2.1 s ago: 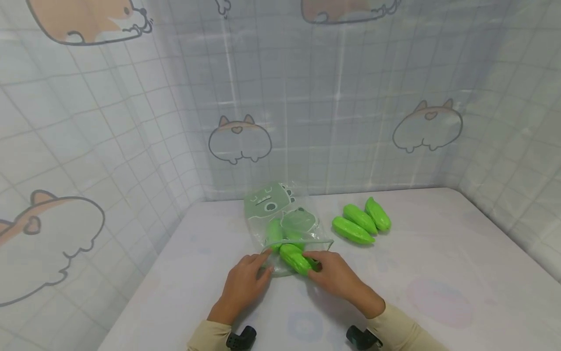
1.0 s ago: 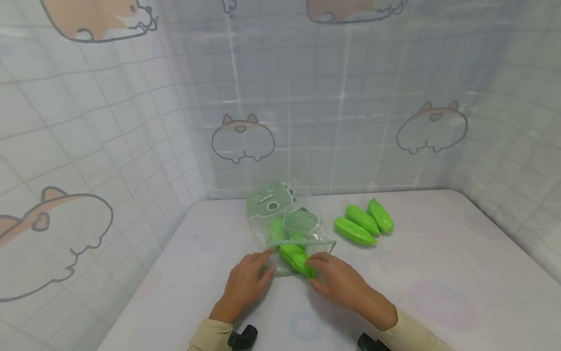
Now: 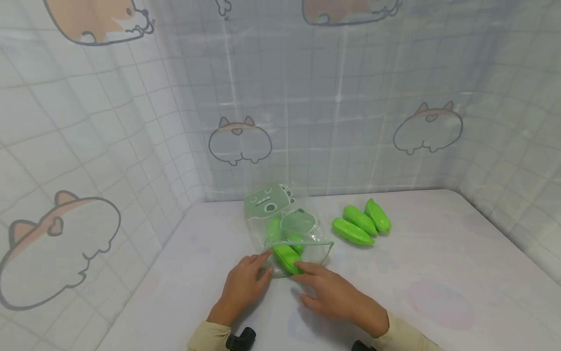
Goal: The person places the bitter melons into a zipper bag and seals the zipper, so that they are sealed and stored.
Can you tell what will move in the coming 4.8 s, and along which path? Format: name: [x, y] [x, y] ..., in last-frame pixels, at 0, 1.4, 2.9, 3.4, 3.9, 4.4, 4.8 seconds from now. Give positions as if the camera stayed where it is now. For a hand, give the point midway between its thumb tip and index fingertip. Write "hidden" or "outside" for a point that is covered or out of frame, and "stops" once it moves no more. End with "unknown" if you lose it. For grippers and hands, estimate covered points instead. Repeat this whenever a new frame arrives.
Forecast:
green bitter melon: [288, 257] [283, 248] [280, 242] stops
right hand: [289, 290] [283, 282] [279, 282] [293, 273] [311, 261] [346, 242] [354, 237]

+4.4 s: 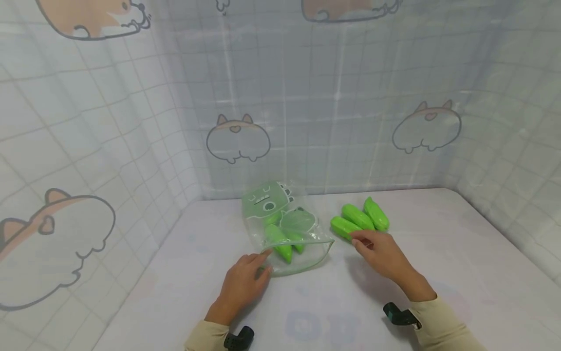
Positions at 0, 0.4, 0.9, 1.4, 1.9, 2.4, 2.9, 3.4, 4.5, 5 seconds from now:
right hand: [345, 242] [353, 236] [361, 232] [357, 234] [355, 235] [356, 238] [357, 239] [354, 237] stops

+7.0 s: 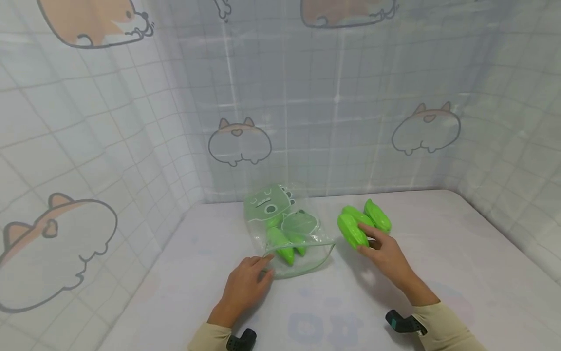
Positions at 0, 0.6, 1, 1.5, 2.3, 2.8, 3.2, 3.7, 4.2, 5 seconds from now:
green bitter melon: [352, 232] [349, 231] [346, 233] [342, 234] [337, 236] [333, 239] [330, 241] [327, 246] [325, 251] [320, 264]
right hand: [352, 236] [348, 237] [344, 239] [340, 240] [336, 243] [333, 246] [332, 248] [328, 253] [326, 257] [322, 269]

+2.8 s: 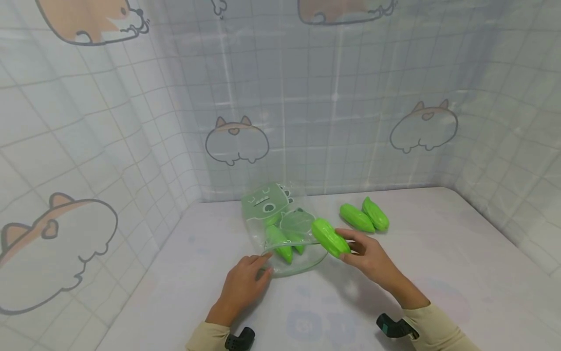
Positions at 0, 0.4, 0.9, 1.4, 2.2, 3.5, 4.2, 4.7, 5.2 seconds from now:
green bitter melon: [330, 238] [328, 240] [324, 245] [323, 249] [317, 263] [308, 259] stops
right hand: [331, 245] [329, 246] [326, 252] [324, 255] [320, 267] [302, 263] [300, 260] [303, 264] [308, 268]

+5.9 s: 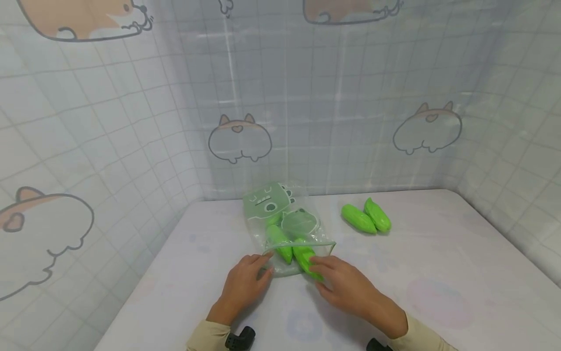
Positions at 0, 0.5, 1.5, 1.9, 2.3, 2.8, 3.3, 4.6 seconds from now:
green bitter melon: [305, 256] [304, 256] [302, 251] [302, 248] [302, 248] [302, 250] [301, 247] [301, 245]
right hand: [306, 280] [304, 286] [298, 280] [298, 279] [298, 279] [299, 289] [299, 288] [315, 266]

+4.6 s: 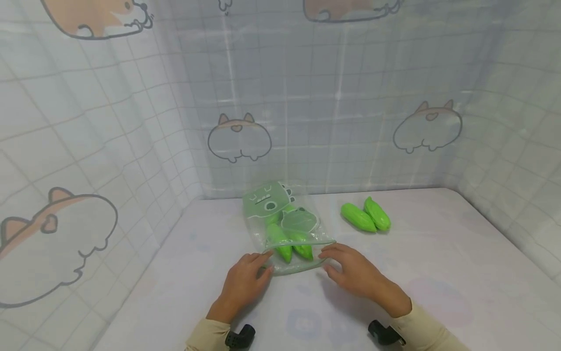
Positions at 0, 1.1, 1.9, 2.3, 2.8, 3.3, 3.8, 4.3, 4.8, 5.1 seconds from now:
right hand: [315, 265] [347, 250] [366, 238] [372, 236] [382, 227] [382, 221] stops

